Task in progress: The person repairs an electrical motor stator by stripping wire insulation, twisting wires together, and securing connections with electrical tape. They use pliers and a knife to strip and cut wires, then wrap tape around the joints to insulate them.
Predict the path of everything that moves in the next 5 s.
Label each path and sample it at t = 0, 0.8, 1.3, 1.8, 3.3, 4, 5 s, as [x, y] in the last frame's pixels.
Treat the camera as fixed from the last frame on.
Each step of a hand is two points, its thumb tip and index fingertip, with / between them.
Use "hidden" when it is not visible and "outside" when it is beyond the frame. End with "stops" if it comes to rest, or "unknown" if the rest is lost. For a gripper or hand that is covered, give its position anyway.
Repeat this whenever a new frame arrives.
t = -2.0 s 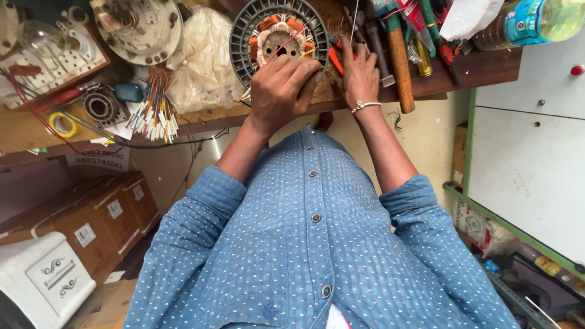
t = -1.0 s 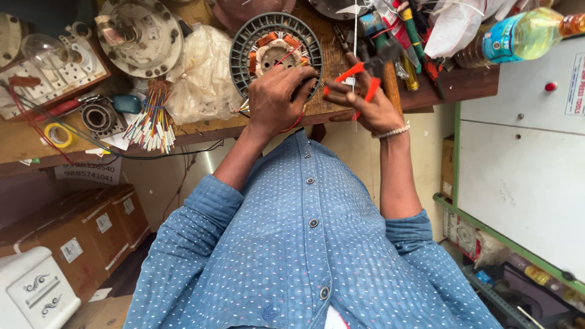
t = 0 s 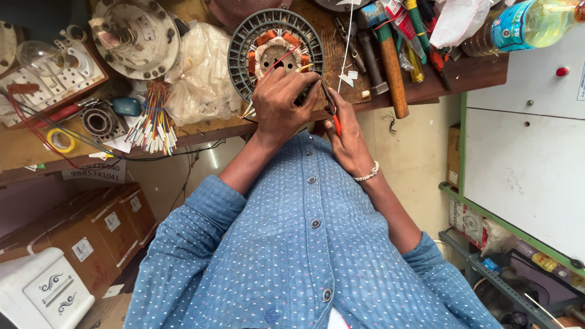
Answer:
red-handled pliers: [333, 111] [335, 111] [348, 103] [365, 55] [373, 58] stops
yellow-taped probe tool with red lead: hidden hidden hidden hidden [394, 70] [376, 62] [365, 67]
yellow stator lead with white sleeve: [305, 67] [304, 68] [305, 68] [309, 61] hidden [320, 61] [318, 61]
left hand: [317, 83]/[315, 77] [319, 82]/[317, 76] [317, 81]/[315, 76] [319, 77]/[316, 70] [327, 77]/[324, 71] stops
right hand: [327, 123]/[331, 87] [333, 119]/[334, 102] [336, 107]/[347, 108] [342, 59]/[346, 55] [364, 83]/[357, 83] [350, 90]/[352, 94] [344, 90]/[349, 96]

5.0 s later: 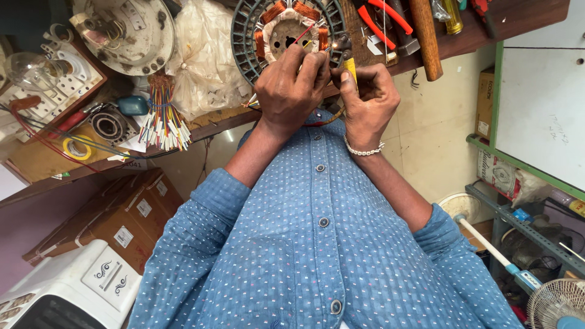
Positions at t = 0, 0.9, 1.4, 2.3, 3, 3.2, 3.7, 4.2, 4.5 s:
yellow-taped probe tool with red lead: [349, 69] [347, 66] [346, 67] [346, 68] [365, 49] [351, 67] [327, 75] stops
right hand: [344, 72]/[350, 77] [341, 72]/[349, 77] [341, 72]/[348, 76] [341, 72]/[348, 79] [363, 53]/[363, 57] [344, 57]/[346, 54] [336, 30]/[341, 23] [346, 53]/[344, 52] [353, 69]/[350, 68]

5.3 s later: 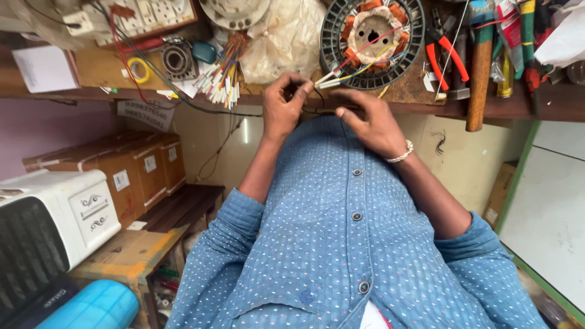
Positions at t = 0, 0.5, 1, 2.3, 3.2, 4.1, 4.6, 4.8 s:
red and blue stator leads with white sleeves: [325, 79] [348, 74] [343, 75] [351, 79] [340, 76] [344, 77] [350, 65] [342, 67]
yellow stator lead with white sleeve: [331, 83] [353, 74] [347, 76] [354, 81] [342, 79] [345, 82] [351, 70] [343, 69]
left hand: [311, 83]/[309, 82] [324, 91]/[324, 73] [329, 96]/[329, 94] [322, 99]/[325, 84] [316, 97]/[318, 88] [318, 95]/[322, 86] [308, 80]/[319, 84] [308, 81]/[320, 91]
right hand: [337, 112]/[334, 92] [345, 93]/[347, 90] [338, 101]/[336, 102] [335, 97]/[333, 111] [329, 95]/[326, 111] [334, 101]/[333, 104] [335, 90]/[337, 89] [326, 91]/[331, 87]

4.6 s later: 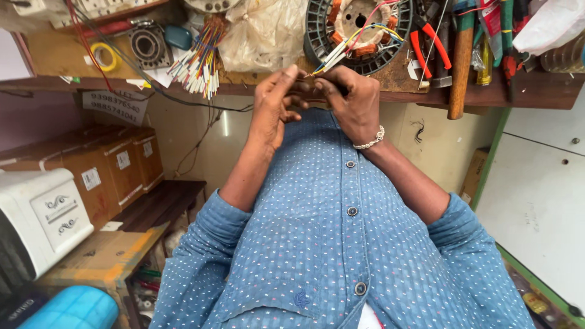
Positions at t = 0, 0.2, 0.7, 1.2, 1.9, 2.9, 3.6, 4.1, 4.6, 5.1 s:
red and blue stator leads with white sleeves: [334, 55] [326, 57] [324, 60] [315, 53] [343, 47] [390, 58] [387, 56] [385, 54] [358, 54] [355, 49]
yellow stator lead with white sleeve: [335, 59] [329, 58] [327, 60] [318, 55] [359, 66] [385, 75] [390, 75] [375, 65] [366, 63] [362, 63]
left hand: [291, 69]/[302, 74] [291, 70]/[303, 81] [301, 83]/[301, 74] [286, 67]/[287, 51] [340, 64]/[346, 51] [379, 60]/[386, 44] [376, 63]/[386, 47] [372, 57]/[371, 43] [358, 29]/[350, 34] [353, 31]/[350, 25]
right hand: [319, 81]/[321, 79] [311, 81]/[316, 77] [310, 84]/[311, 86] [322, 107]/[321, 118] [418, 83]/[417, 80] [402, 69]/[406, 69] [399, 71]/[404, 73] unknown

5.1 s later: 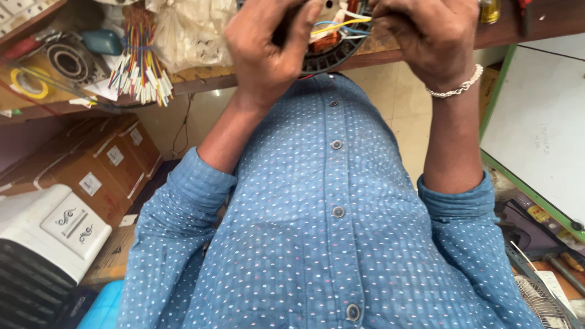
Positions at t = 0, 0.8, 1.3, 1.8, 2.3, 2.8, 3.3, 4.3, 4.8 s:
red and blue stator leads with white sleeves: [320, 27] [269, 57] [266, 49] [254, 33] [244, 14] stops
yellow stator lead with white sleeve: [338, 27] [293, 50] [292, 61] [278, 68] [434, 37] [327, 62] stops
thin black wire with yellow tape: hidden hidden hidden hidden hidden hidden [192, 92] [335, 130] [305, 159]
left hand: [311, 4]/outside [264, 89]/[250, 67] [238, 64]/[265, 69] [228, 53]/[238, 53] [192, 85]/[197, 80] [210, 107]/[204, 105] [205, 76]/[197, 75] [221, 108]/[229, 105] [196, 100]/[203, 96]
right hand: [387, 15]/[389, 10] [338, 42]/[344, 39] [276, 86]/[273, 68] [277, 87]/[260, 74] [396, 76]/[371, 18] [451, 64]/[440, 50] [398, 101]/[394, 100] [508, 117]/[498, 114] [552, 270]/[543, 253]

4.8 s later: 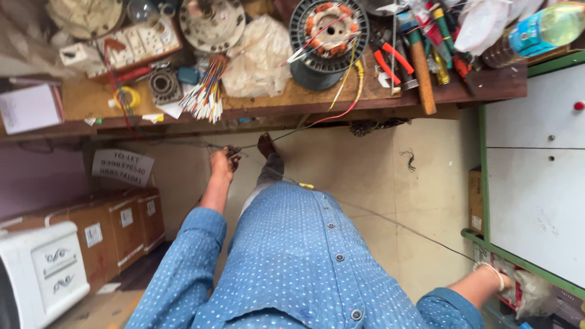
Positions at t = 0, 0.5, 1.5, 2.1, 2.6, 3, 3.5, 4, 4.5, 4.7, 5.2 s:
yellow stator lead with white sleeve: [336, 96] [336, 96] [336, 96] [313, 76] [299, 75] [292, 68] [292, 59] stops
thin black wire with yellow tape: [307, 186] [342, 199] [320, 87] [286, 96] [279, 71] [283, 70] [283, 59] stops
left hand: [225, 143]/[231, 142] [281, 163]/[282, 160] [288, 82]/[298, 85] [302, 91]/[301, 88] [288, 71]/[286, 69] [282, 71]/[286, 66] [286, 61]/[282, 53] [286, 58]/[278, 41] [284, 65]/[288, 51] [285, 60]/[285, 49] [284, 51]/[280, 48]
right hand: [537, 283]/[522, 266] [435, 186]/[431, 185] [345, 98]/[348, 101] [314, 51]/[311, 47] [294, 56]/[290, 49] [293, 56]/[292, 51] [293, 57]/[288, 48] [297, 53]/[294, 45] [300, 55]/[293, 47] [301, 52]/[292, 44] [294, 58]/[292, 47]

